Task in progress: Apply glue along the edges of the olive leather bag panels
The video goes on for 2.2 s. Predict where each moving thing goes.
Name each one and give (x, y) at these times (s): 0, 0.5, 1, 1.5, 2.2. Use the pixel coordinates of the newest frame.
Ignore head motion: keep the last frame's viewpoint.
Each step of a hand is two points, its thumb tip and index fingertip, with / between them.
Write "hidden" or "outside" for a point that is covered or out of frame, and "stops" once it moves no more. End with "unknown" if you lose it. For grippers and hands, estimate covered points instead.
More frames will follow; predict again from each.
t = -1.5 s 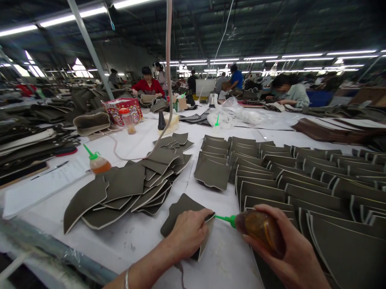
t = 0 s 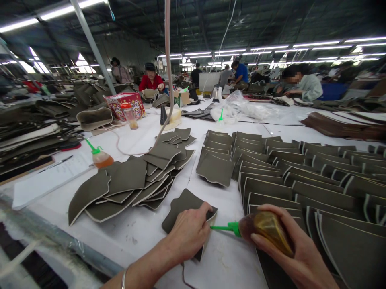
amber glue bottle with green nozzle: (264, 230) (263, 244) (260, 255) (266, 239) (265, 220)
right hand: (254, 228)/(259, 209) (255, 242)/(258, 220) (254, 249)/(256, 227) (257, 237)/(261, 216) (256, 224)/(264, 205)

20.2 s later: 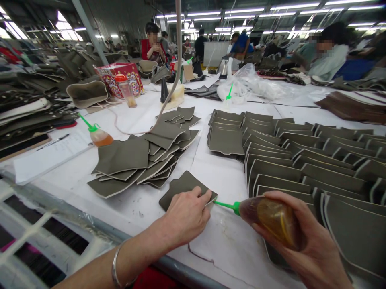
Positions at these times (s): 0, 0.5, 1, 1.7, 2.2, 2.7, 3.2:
amber glue bottle with green nozzle: (270, 218) (271, 215) (263, 235) (262, 240) (260, 245) (271, 220) (302, 227)
olive leather panel: (188, 193) (187, 194) (188, 196) (188, 197) (187, 196) (188, 197) (192, 203)
left hand: (205, 206)/(213, 194) (204, 208)/(212, 194) (201, 206)/(211, 196) (200, 206)/(210, 195) (202, 206)/(210, 194) (201, 205)/(213, 194) (187, 192)/(188, 178)
right hand: (258, 219)/(266, 197) (261, 218)/(270, 198) (255, 232)/(261, 209) (250, 245)/(257, 219) (252, 243)/(258, 218) (262, 220)/(271, 201) (315, 222)/(292, 204)

